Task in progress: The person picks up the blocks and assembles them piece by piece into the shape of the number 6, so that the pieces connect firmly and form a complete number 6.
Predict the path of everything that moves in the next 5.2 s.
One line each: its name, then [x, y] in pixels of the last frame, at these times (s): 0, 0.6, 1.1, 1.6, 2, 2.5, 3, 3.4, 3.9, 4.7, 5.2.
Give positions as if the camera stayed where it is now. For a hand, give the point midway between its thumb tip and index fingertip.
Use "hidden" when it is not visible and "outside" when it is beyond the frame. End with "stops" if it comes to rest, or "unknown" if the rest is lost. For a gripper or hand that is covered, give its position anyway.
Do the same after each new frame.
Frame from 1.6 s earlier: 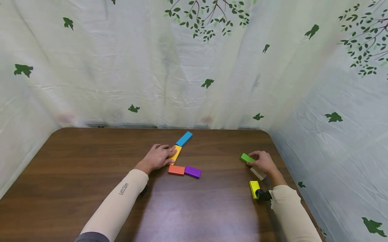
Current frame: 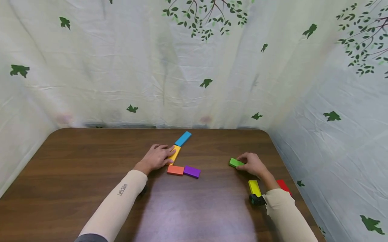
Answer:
green block: [237, 164] [231, 167] [226, 169] [222, 172] [219, 174] [214, 175] [212, 176] [210, 177] [208, 178] stops
right hand: [231, 164] [225, 168] [220, 170] [216, 173] [213, 175] [209, 176] [206, 177] [204, 178] stops

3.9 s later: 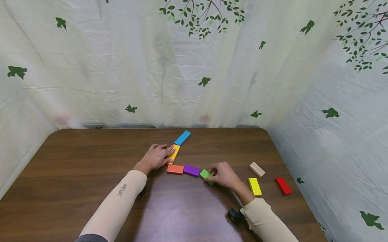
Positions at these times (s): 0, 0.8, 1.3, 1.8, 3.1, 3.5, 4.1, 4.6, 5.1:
right hand: [201, 177] [200, 177] [200, 178] [200, 178] [227, 174] [235, 176] [244, 182] stops

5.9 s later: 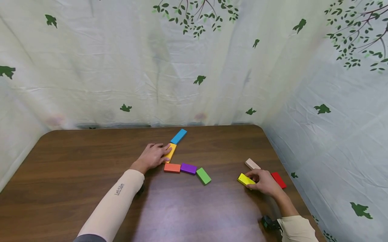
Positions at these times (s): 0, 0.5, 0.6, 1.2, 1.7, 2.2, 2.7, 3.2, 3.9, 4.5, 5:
bright yellow block: [247, 181] [245, 181] [245, 181] [242, 182] [235, 182] [228, 184] [222, 186] [218, 187] [212, 190] [206, 192] [204, 193]
right hand: [240, 182] [239, 182] [239, 182] [237, 183] [230, 184] [223, 185] [218, 187] [213, 189] [206, 190] [201, 193] [199, 194]

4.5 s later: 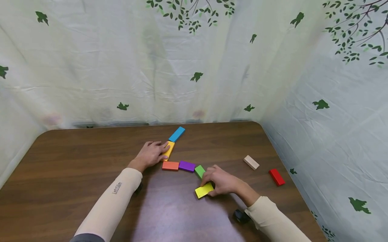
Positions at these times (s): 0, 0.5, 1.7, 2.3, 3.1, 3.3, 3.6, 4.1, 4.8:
right hand: [199, 191] [197, 191] [195, 191] [195, 191] [212, 170] [218, 165] [227, 160] [238, 157] [243, 158]

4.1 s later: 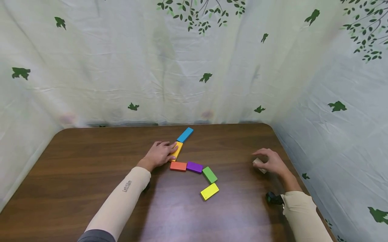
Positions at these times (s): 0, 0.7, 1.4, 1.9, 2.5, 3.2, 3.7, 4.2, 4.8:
plain wooden block: [260, 165] [262, 166] [259, 166] [254, 166] [242, 166] [225, 172] [218, 174] [210, 176] [200, 179]
right hand: [247, 159] [252, 160] [252, 163] [246, 163] [234, 164] [218, 170] [210, 173] [202, 174] [192, 178]

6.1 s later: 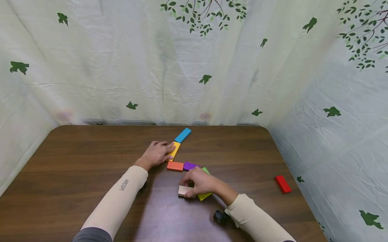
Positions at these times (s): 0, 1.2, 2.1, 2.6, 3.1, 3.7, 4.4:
right hand: [177, 190] [178, 196] [181, 193] [206, 172] [233, 165] [256, 171] [271, 178]

